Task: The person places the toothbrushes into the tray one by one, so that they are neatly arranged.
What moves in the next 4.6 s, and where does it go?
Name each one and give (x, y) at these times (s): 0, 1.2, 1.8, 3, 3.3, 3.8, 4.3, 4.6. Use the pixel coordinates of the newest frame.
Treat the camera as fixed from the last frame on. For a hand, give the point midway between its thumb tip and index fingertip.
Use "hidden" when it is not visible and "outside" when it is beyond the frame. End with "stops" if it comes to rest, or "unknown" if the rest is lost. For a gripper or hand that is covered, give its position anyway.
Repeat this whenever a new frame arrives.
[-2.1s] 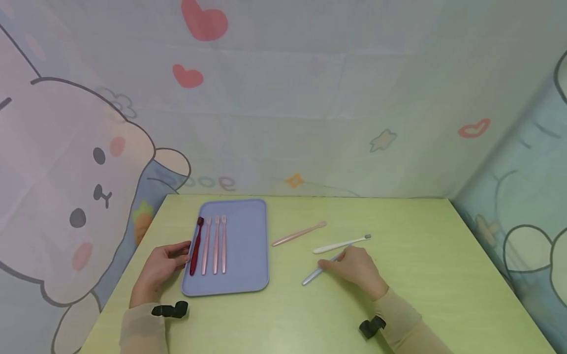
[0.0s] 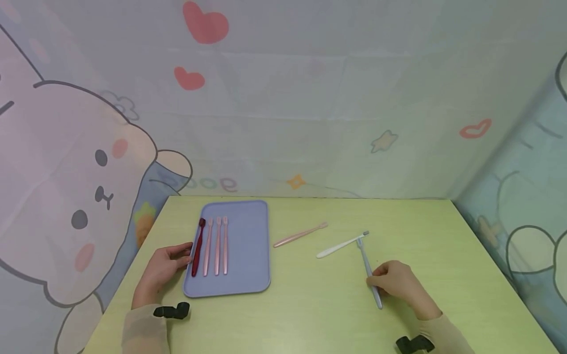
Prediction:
light blue toothbrush: (369, 273) (340, 253) (315, 250) (281, 254) (274, 253) (253, 254) (241, 253) (236, 252)
right hand: (362, 273) (335, 254) (313, 252) (281, 256) (272, 254) (255, 256) (242, 255) (237, 252)

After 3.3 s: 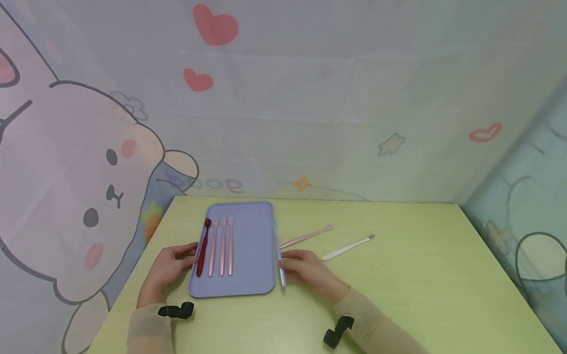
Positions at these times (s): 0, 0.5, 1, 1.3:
light blue toothbrush: (279, 255) (258, 255) (247, 254) (241, 252)
right hand: (277, 256) (260, 257) (247, 256) (243, 253)

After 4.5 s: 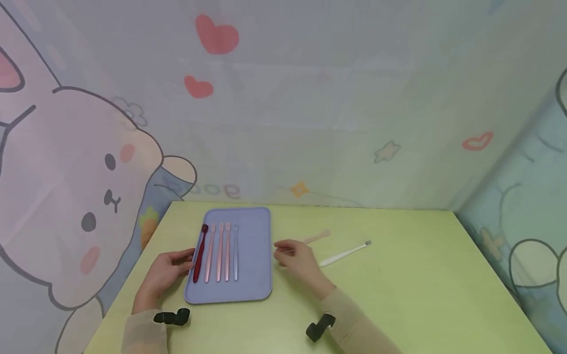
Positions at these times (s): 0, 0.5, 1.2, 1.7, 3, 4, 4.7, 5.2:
right hand: (275, 244) (335, 248) (344, 254) (341, 254) (338, 250) (342, 257) stops

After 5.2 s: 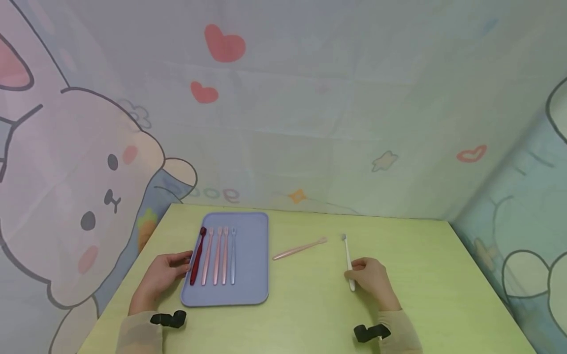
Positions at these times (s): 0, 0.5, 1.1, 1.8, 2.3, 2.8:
white toothbrush: (349, 263) (349, 260) (330, 252) (274, 252) (256, 256) (247, 255)
right hand: (343, 264) (343, 262) (324, 254) (273, 254) (255, 260) (246, 259)

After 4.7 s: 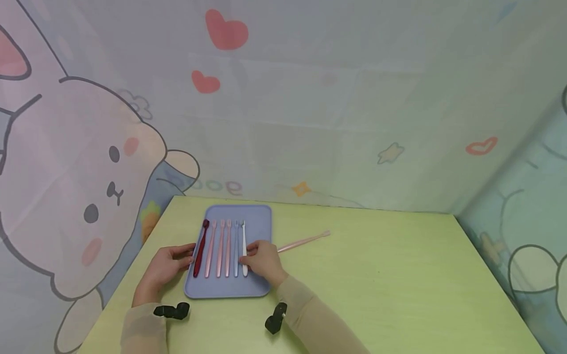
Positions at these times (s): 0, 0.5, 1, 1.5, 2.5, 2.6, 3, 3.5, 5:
right hand: (244, 251) (244, 250) (245, 251) (246, 252) (292, 243) (291, 242) (287, 241) (290, 244) (298, 240)

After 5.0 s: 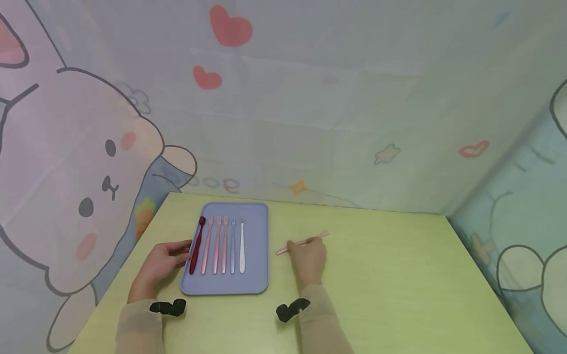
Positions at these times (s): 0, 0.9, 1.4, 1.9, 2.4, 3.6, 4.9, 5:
pink toothbrush: (302, 242) (310, 253) (310, 255) (309, 254) (309, 252) (300, 249) (259, 250) (258, 250)
right hand: (295, 238) (305, 249) (306, 252) (306, 253) (306, 252) (297, 248) (259, 249) (258, 249)

